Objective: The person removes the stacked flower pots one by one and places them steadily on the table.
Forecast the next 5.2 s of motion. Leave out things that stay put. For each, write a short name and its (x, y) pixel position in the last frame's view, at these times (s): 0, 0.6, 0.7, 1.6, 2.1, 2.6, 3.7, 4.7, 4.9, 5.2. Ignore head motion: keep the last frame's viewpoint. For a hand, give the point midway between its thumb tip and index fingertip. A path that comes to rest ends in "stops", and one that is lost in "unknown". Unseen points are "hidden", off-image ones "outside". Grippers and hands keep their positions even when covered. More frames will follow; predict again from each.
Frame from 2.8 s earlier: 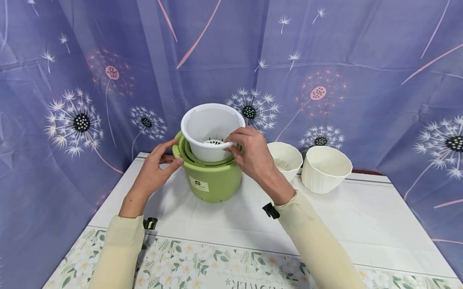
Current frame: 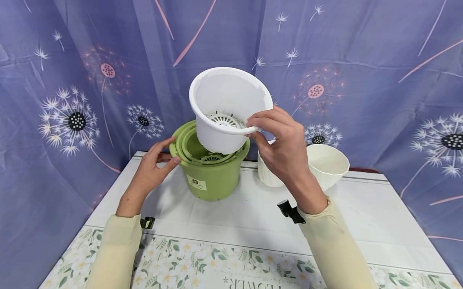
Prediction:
white plastic flower pot with rolled rim: (229, 110) (241, 109) (243, 109) (261, 108) (272, 111) (282, 113) (298, 121) (315, 124) (317, 125) (323, 125)
right hand: (250, 127) (265, 127) (267, 127) (283, 128) (293, 131) (305, 135) (319, 144) (333, 146) (336, 147) (341, 146)

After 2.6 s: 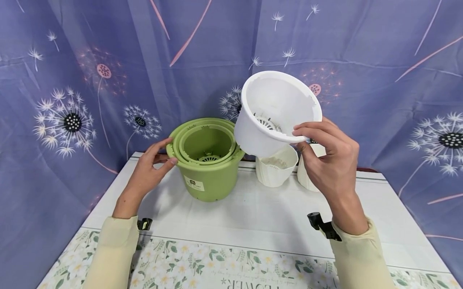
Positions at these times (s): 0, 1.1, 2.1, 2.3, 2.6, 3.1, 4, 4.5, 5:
white plastic flower pot with rolled rim: (278, 113) (294, 121) (311, 124) (314, 125) (319, 124) (332, 124) (362, 122) (376, 122) (386, 122)
right hand: (301, 135) (315, 144) (329, 146) (332, 147) (337, 146) (351, 144) (382, 142) (394, 141) (402, 141)

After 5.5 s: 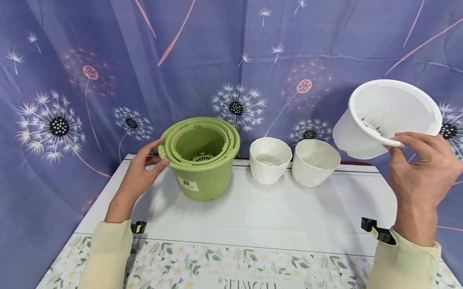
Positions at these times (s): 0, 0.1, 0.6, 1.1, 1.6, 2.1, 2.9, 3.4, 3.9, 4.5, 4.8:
white plastic flower pot with rolled rim: (387, 119) (389, 120) (397, 125) (397, 132) (393, 139) (389, 144) (377, 153) (372, 157) (369, 159) stops
right hand: (400, 137) (401, 138) (411, 141) (411, 146) (408, 150) (403, 154) (391, 161) (386, 165) (382, 167) stops

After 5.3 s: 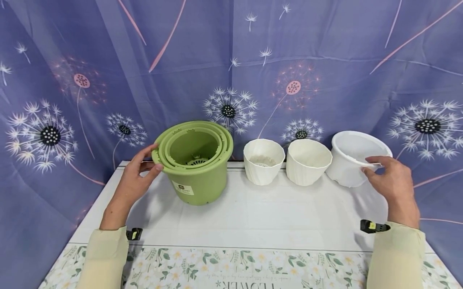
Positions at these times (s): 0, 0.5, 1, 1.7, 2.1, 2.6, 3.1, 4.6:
right hand: (369, 164) (372, 164) (376, 157) (367, 149) (355, 148) (340, 147) (330, 147) (296, 152)

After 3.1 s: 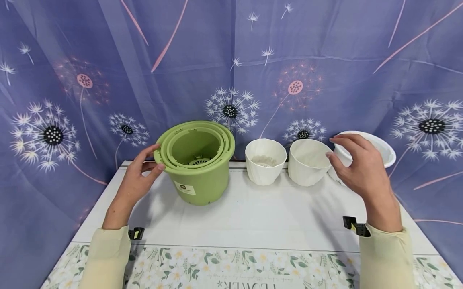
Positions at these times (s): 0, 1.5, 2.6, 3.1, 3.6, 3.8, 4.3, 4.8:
right hand: (332, 147) (298, 152) (270, 157) (260, 156) (251, 156) (247, 157) (237, 158) (230, 160)

